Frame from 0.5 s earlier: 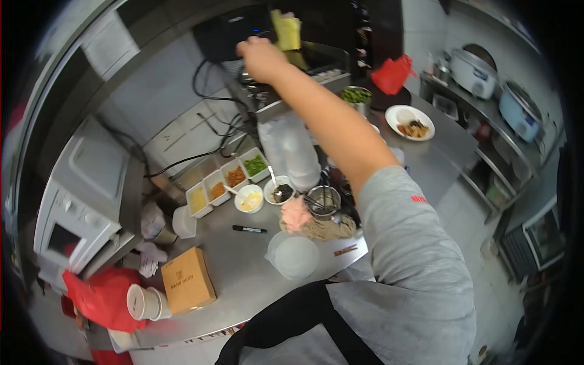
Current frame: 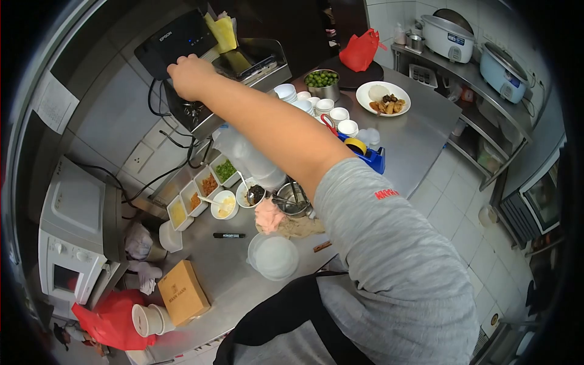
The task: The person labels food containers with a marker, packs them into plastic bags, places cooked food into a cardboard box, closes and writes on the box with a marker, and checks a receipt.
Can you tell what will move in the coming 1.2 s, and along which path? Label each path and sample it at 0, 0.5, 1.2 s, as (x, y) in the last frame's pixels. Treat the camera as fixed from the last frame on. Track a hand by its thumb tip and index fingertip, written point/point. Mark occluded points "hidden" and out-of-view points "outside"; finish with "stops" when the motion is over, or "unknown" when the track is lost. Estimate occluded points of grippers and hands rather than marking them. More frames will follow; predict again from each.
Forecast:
left hand: (230, 322)/(219, 324) (222, 315)/(213, 321) (225, 308)/(213, 313)

